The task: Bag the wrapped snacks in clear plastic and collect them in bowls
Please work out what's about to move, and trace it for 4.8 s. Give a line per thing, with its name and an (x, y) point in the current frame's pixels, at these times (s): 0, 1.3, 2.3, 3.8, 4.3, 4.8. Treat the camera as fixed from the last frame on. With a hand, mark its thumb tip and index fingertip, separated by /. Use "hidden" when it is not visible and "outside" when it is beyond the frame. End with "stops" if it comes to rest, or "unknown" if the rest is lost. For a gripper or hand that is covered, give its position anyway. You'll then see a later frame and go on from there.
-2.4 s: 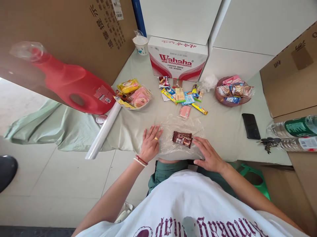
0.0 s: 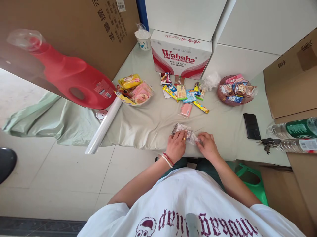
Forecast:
dark brown snack packet: (185, 134) (216, 102) (236, 75) (231, 81) stops
clear plastic sheet: (185, 134) (216, 102) (236, 75) (231, 81) stops
clear plastic sheet: hidden hidden hidden (197, 133) (195, 133) (191, 136)
left hand: (184, 142)/(188, 131) (167, 134)/(170, 132) (161, 131)/(160, 128) (193, 128)/(196, 127) (188, 134)/(185, 131) (173, 135)/(170, 133)
right hand: (197, 140)/(197, 138) (219, 96)/(220, 97) (243, 69)/(245, 68) (203, 132)/(204, 133) (207, 135)/(208, 138) (200, 126)/(201, 128)

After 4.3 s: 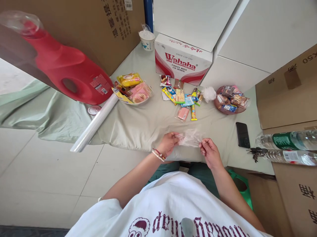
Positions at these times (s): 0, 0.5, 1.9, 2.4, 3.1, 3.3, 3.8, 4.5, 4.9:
clear plastic sheet: (190, 138) (186, 140) (182, 138) (185, 138) (183, 142) (184, 142) (185, 144) (184, 141) (184, 145)
green-edged cracker packet: (180, 96) (180, 96) (180, 96) (180, 96) (179, 123) (178, 136) (180, 139) stops
light blue snack packet: (188, 101) (188, 101) (188, 101) (188, 101) (188, 101) (188, 101) (188, 101) (195, 93) (182, 136)
left hand: (183, 138)/(180, 135) (168, 139)/(165, 136) (173, 142)/(175, 130) (164, 139)/(164, 126) (171, 140)/(172, 128) (171, 142)/(172, 128) (170, 146)/(171, 131) stops
right hand: (202, 141)/(202, 144) (196, 131)/(196, 134) (194, 138)/(187, 128) (197, 121)/(194, 123) (185, 126)/(181, 122) (180, 150)/(177, 140) (190, 136)/(185, 137) (199, 95)/(199, 94) (186, 132)/(182, 133)

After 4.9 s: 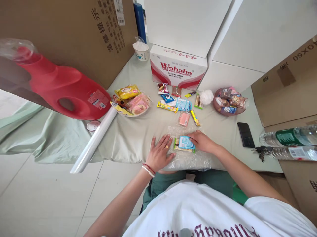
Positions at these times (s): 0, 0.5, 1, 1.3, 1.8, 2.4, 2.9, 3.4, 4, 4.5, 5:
clear plastic sheet: (189, 151) (187, 151) (188, 151) (188, 147) (187, 144) (188, 141) (188, 141) (193, 143) (180, 142) (176, 143) (183, 138)
green-edged cracker packet: (184, 146) (184, 146) (184, 146) (184, 146) (185, 144) (185, 143) (180, 142) (183, 141) (179, 141) (175, 142) (183, 138)
light blue snack packet: (186, 142) (183, 143) (186, 144) (186, 144) (185, 143) (185, 142) (181, 140) (184, 140) (180, 140) (176, 142) (183, 137)
left hand: (175, 152)/(174, 137) (175, 153)/(174, 138) (162, 153)/(175, 147) (169, 162)/(174, 146) (169, 140)/(169, 141) (177, 143)/(170, 129) (171, 138)/(173, 133) (185, 147)/(189, 146) (187, 156)/(191, 146) (163, 163)/(169, 163) (170, 148)/(174, 146)
right hand: (190, 138)/(185, 138) (181, 152)/(182, 138) (196, 173)/(191, 157) (200, 161)/(194, 159) (200, 139)/(198, 140) (174, 127)/(177, 129) (185, 148)/(177, 146) (187, 154)/(180, 153) (186, 139)/(184, 139) (171, 154)/(172, 140) (182, 142)/(179, 141)

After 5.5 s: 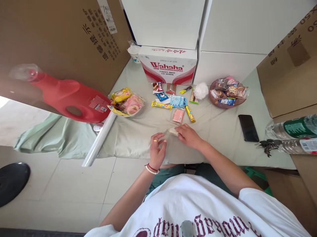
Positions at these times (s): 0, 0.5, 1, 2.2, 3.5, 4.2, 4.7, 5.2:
clear plastic sheet: (174, 132) (198, 124) (225, 98) (229, 99) stops
green-edged cracker packet: (174, 132) (198, 124) (225, 98) (229, 99) stops
clear plastic sheet: hidden hidden hidden (198, 129) (181, 142) (182, 148) (176, 143) (178, 140)
left hand: (166, 140)/(164, 135) (176, 142)/(175, 137) (166, 144)/(165, 140) (165, 134)/(170, 133) (175, 139)/(176, 142) (170, 136)/(172, 137) (148, 131)/(149, 129) (165, 140)/(166, 130)
right hand: (178, 135)/(173, 131) (204, 126)/(197, 120) (228, 98)/(222, 93) (195, 128)/(198, 127) (185, 143)/(192, 131) (194, 136)/(194, 136) (194, 126)/(195, 128) (196, 115)/(196, 116)

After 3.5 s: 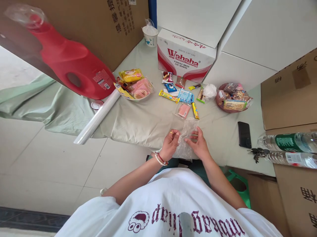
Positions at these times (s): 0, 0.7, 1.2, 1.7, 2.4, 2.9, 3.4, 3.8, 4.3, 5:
clear plastic sheet: (185, 137) (184, 143) (178, 136) (180, 135) (179, 132) (179, 132) (178, 132) (178, 136) (177, 138) (178, 128)
pair of light blue snack packets: (186, 97) (186, 97) (186, 97) (186, 97) (189, 94) (190, 95) (187, 100) (183, 117) (177, 130) (178, 129)
left hand: (181, 132)/(180, 135) (174, 129)/(175, 131) (154, 119)/(154, 118) (168, 132)/(170, 122) (167, 133)/(170, 123) (167, 133)/(169, 124) (167, 133)/(170, 123) (167, 133)/(168, 120) (153, 138)/(165, 132) (161, 120)/(160, 120)
right hand: (188, 138)/(195, 128) (199, 133)/(197, 133) (198, 124)/(198, 127) (202, 114)/(201, 115) (185, 95)/(190, 95) (186, 96)/(190, 95) (189, 100)/(189, 96) (186, 117)/(182, 112) (180, 138)/(178, 128) (196, 122)/(194, 120)

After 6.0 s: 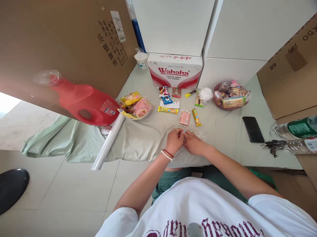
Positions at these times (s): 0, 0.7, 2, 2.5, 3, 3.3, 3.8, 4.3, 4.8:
clear plastic sheet: (192, 138) (181, 135) (237, 88) (240, 88) stops
pair of light blue snack packets: (181, 137) (180, 134) (237, 88) (240, 88) stops
clear plastic sheet: hidden hidden hidden (204, 93) (210, 88) (201, 120) (180, 136) (179, 139) (191, 143)
left hand: (180, 133)/(183, 131) (186, 149)/(190, 139) (166, 145)/(168, 142) (165, 146)/(168, 143) (164, 143)/(166, 142) (190, 128)/(183, 123) (175, 135)/(175, 135) (165, 131)/(166, 132) (177, 148)/(180, 152)
right hand: (183, 144)/(181, 143) (188, 132)/(186, 132) (240, 83)/(240, 85) (209, 93)/(207, 92) (213, 89)/(213, 90) (201, 125)/(202, 124) (195, 112)/(195, 114) (180, 135)/(180, 135) (201, 131)/(203, 131)

